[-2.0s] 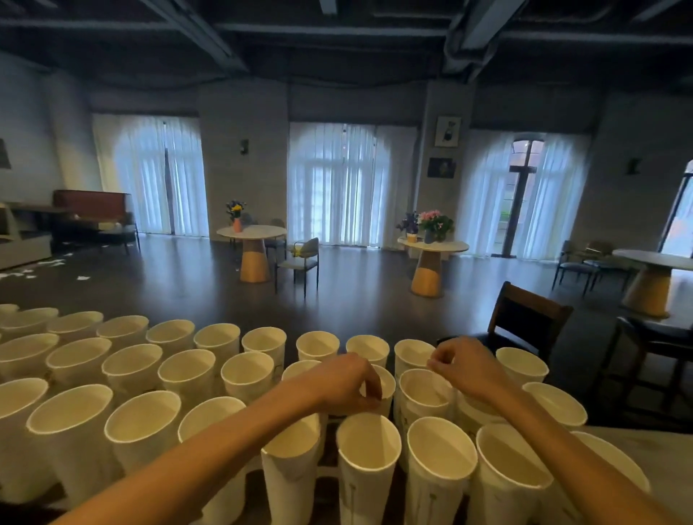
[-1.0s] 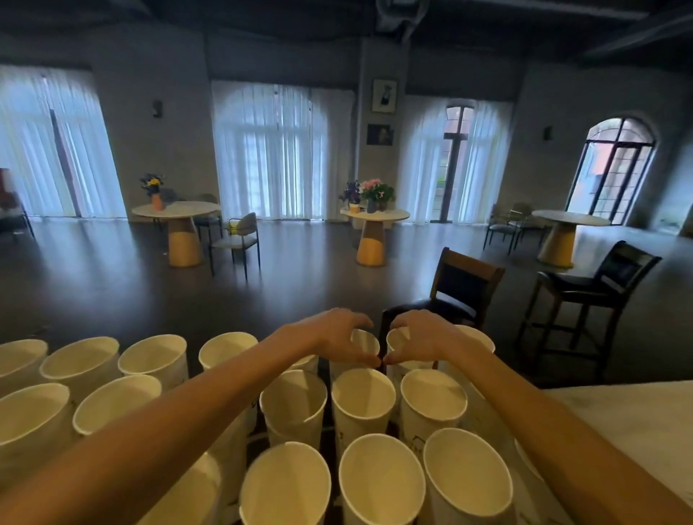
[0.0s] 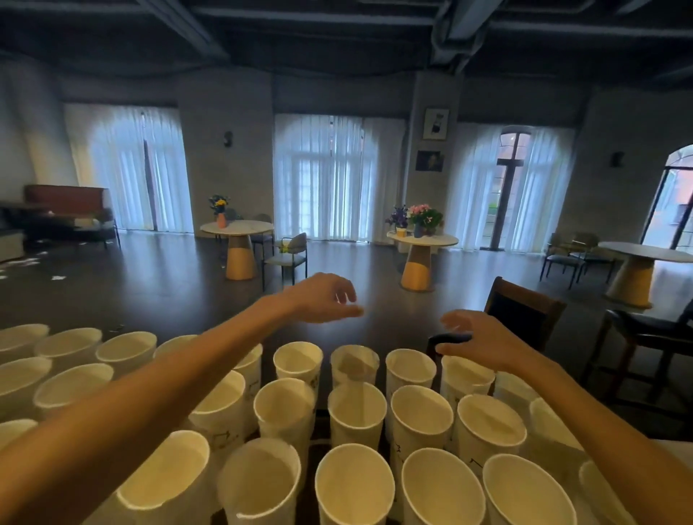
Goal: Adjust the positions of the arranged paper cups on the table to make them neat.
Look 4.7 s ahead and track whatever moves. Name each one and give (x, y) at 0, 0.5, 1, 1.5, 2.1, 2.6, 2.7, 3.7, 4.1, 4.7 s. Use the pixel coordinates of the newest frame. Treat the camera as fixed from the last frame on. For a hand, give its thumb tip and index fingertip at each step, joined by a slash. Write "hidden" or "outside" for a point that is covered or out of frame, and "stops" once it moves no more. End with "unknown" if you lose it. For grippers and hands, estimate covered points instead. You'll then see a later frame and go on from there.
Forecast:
left hand: (363, 309)/(355, 299) (223, 357)/(231, 350) (249, 341)/(263, 327) (256, 336)/(261, 332) (175, 336)/(188, 326) (193, 331)/(204, 315) (197, 335)/(209, 319) (190, 419)/(207, 408) (180, 414)/(204, 397) outside/(21, 388)
right hand: (435, 347)/(440, 317) (307, 360)/(308, 355) (302, 346)/(299, 341) (304, 350)/(302, 344) (265, 351)/(264, 343) (258, 358)/(261, 348) (261, 363)/(265, 351) (286, 417)/(285, 404) (282, 426)/(277, 413) (123, 439)/(117, 420)

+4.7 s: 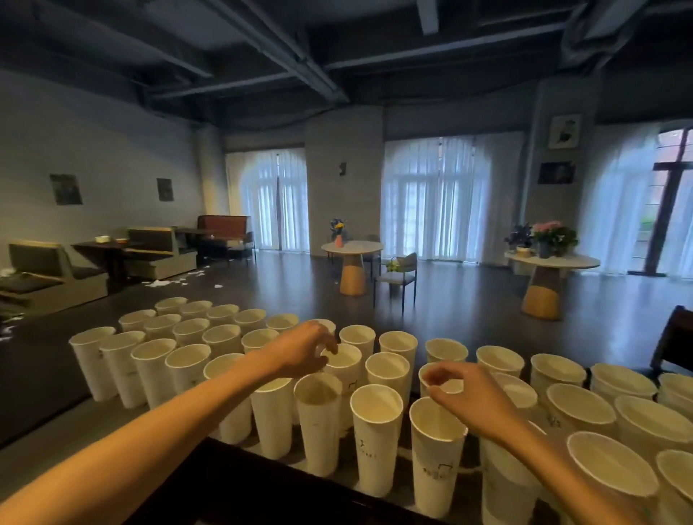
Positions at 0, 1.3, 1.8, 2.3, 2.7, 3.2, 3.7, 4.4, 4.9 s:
white paper cup with black lettering: (232, 403) (232, 403) (232, 403) (232, 403) (232, 403) (232, 403) (232, 403) (232, 403) (221, 392)
left hand: (330, 358)/(339, 348) (330, 371)/(336, 367) (271, 352)/(277, 350) (263, 357)/(269, 355) (247, 354)/(254, 354) (205, 337)/(211, 338) (137, 358)/(143, 351) (145, 355)/(154, 342) (186, 334)/(191, 334)
right hand: (425, 387)/(419, 374) (377, 367)/(375, 365) (328, 354)/(327, 347) (325, 360)/(325, 359) (326, 364)/(326, 361) (322, 364)/(319, 363) (290, 339)/(288, 336) (209, 373)/(231, 353) (209, 383)/(223, 372)

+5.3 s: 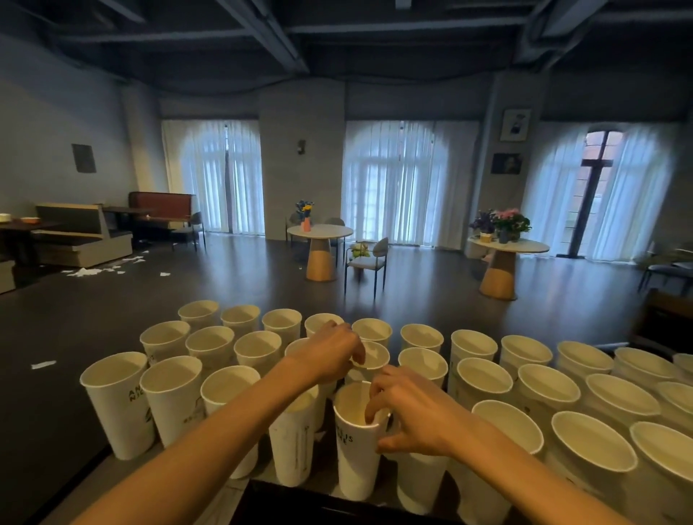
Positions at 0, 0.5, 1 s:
right hand: (366, 442)/(362, 413) (371, 433)/(370, 390) (421, 419)/(423, 374)

